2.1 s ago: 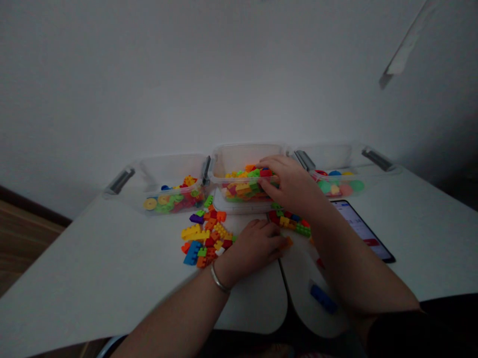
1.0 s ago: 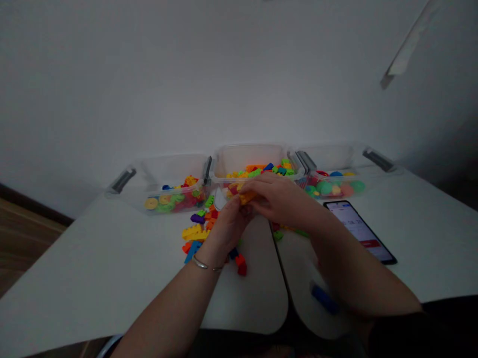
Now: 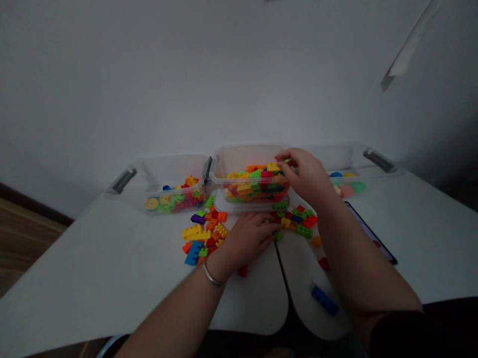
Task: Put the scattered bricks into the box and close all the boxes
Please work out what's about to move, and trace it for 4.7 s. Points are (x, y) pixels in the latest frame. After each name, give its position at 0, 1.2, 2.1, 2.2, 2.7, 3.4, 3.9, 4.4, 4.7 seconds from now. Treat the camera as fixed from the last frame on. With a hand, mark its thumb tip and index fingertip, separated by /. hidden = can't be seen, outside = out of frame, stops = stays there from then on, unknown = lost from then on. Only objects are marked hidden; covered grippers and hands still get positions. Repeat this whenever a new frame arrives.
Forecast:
lime green brick: (279, 237) (283, 238) (255, 202) (252, 197) (250, 197) (271, 171) (256, 172) (256, 172) hidden
left hand: (272, 237)/(283, 228) (280, 242)/(283, 240) (256, 206)/(246, 198) (253, 204)/(244, 197) (250, 201)/(241, 198) (253, 204)/(245, 201) (253, 204)/(246, 202) (264, 214)/(259, 210) (255, 246)/(257, 240)
right hand: (280, 164)/(274, 160) (268, 177)/(263, 169) (252, 202)/(241, 202) (253, 201)/(241, 199) (256, 197)/(245, 195) (276, 172)/(267, 171) (268, 177)/(262, 177) (262, 189)/(255, 177) (262, 190)/(253, 177)

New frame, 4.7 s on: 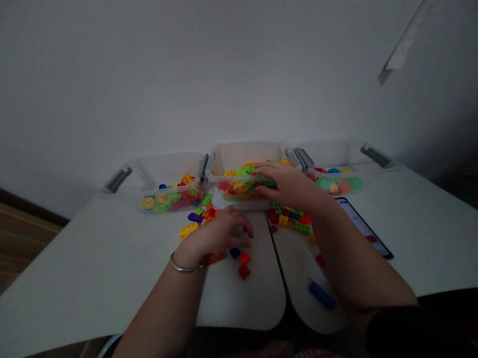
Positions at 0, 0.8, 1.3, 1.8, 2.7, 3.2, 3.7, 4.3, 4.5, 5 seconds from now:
small red-orange brick: (245, 258) (256, 230) (249, 200) (251, 188) hidden hidden (270, 174) (276, 177) stops
long blue brick: (322, 294) (322, 294) (322, 294) (322, 294) (322, 294) (322, 294) (322, 294) (322, 294) (322, 294) (307, 292)
pile of colorful bricks: (196, 225) (196, 225) (196, 225) (196, 225) (196, 225) (196, 225) (196, 225) (196, 225) (196, 225) (179, 261)
left hand: (251, 244)/(254, 238) (257, 234)/(260, 232) (248, 206)/(244, 196) (248, 203)/(240, 195) (249, 202)/(245, 203) (243, 202)/(241, 199) (249, 215)/(253, 209) (260, 228)/(266, 216) (275, 269)/(276, 231) (249, 276)/(250, 240)
right hand: (258, 188)/(248, 175) (258, 187)/(249, 175) (250, 193)/(242, 187) (251, 189)/(247, 185) (262, 174)/(262, 176) (259, 174)/(258, 172) (264, 176)/(262, 170) (316, 282)/(306, 243) (312, 285)/(306, 244) (305, 287)/(302, 244)

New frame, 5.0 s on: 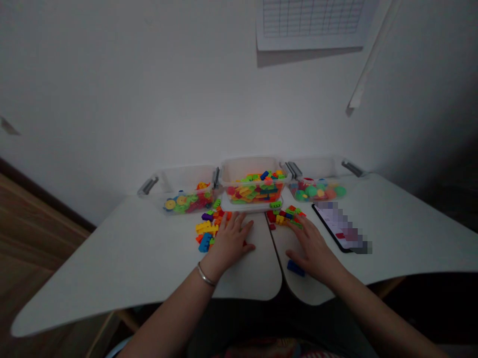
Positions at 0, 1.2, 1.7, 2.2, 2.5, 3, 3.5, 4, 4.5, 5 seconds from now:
long blue brick: (296, 268) (290, 236) (294, 238) (287, 230) (298, 199) hidden hidden hidden hidden hidden
small red brick: hidden (252, 225) hidden hidden hidden (254, 218) (254, 218) (253, 216) (258, 217) (285, 170)
pile of colorful bricks: (209, 230) (213, 222) stops
left hand: (252, 245)/(253, 223) (250, 225)/(244, 204) (262, 217)/(263, 203) (260, 225)/(259, 214) (260, 226)/(256, 218) (255, 225)/(254, 217) (251, 221)/(252, 212) (248, 220)/(252, 217) (249, 219)/(251, 220) (250, 221)/(251, 215)
right hand: (288, 247)/(286, 222) (285, 234)/(286, 229) (290, 234)/(294, 225) (284, 233)/(285, 227) (294, 204)/(295, 195) (274, 172)/(274, 179) (271, 188)/(269, 176) (256, 220)/(250, 215) (258, 219)/(255, 215) (281, 173)/(280, 170)

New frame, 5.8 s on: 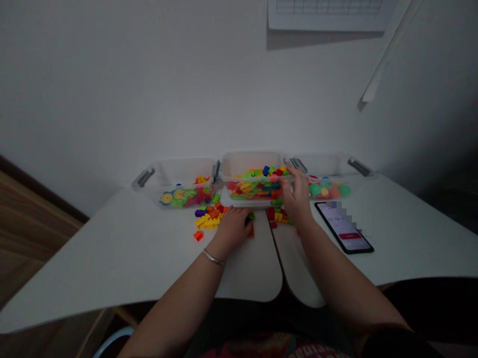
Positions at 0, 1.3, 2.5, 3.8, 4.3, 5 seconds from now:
small lime green brick: (251, 217) (238, 167) hidden hidden hidden hidden
left hand: (251, 223)/(253, 217) (237, 173)/(237, 163) (237, 209)/(241, 208) (242, 213)/(244, 211) (245, 222)/(247, 214) (241, 219)/(244, 213)
right hand: (285, 183)/(284, 171) (256, 227)/(248, 222) (257, 229)/(247, 226) (251, 178)/(246, 176) (252, 185)/(243, 170) (252, 208)/(250, 205)

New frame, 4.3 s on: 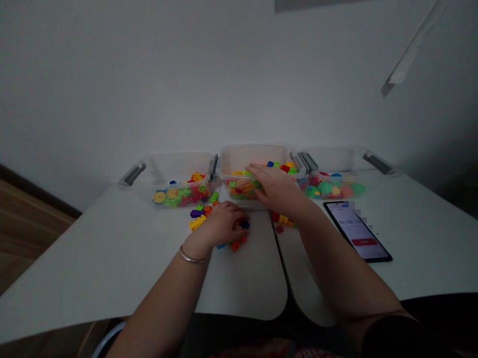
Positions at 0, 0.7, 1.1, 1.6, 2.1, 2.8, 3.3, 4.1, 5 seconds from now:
small dark blue brick: (244, 224) (243, 221) (242, 202) (240, 198) (270, 167) stops
small red brick: hidden hidden hidden hidden (234, 198) (235, 203) (238, 195) (241, 196) (279, 174)
left hand: (248, 232)/(249, 221) (243, 226)/(246, 219) (242, 207)/(244, 199) (240, 202)/(241, 193) (239, 201)/(238, 188) (242, 205)/(244, 199) (235, 193)/(231, 182) (238, 196)/(234, 182) (233, 213)/(235, 210)
right hand: (257, 188)/(246, 169) (256, 217)/(254, 212) (248, 207)/(250, 203) (243, 201)/(241, 200) (278, 168)/(275, 166) (277, 170)/(276, 174) (249, 192)/(242, 186) (240, 200)/(233, 191) (275, 177)/(276, 181)

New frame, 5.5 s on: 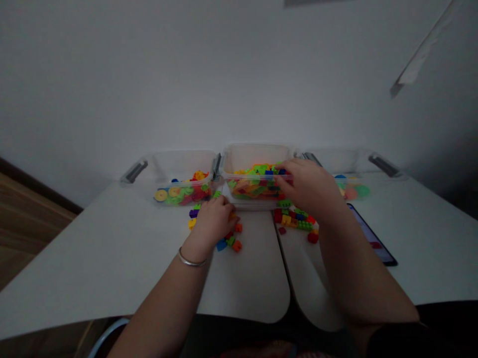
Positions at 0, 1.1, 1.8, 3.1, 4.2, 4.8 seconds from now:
small yellow brick: (233, 217) (245, 201) (271, 171) hidden hidden hidden
small orange brick: (239, 228) (239, 228) hidden (242, 220) (242, 203) (274, 167)
left hand: (234, 217)/(233, 214) (248, 203)/(246, 197) (251, 225)/(252, 212) (246, 226)/(252, 219) (242, 199)/(244, 186) (238, 203)/(237, 198)
right hand: (277, 176)/(277, 172) (246, 206)/(243, 199) (276, 174)/(266, 166) (271, 178)/(270, 169) (241, 209)/(227, 200) (278, 169)/(269, 169)

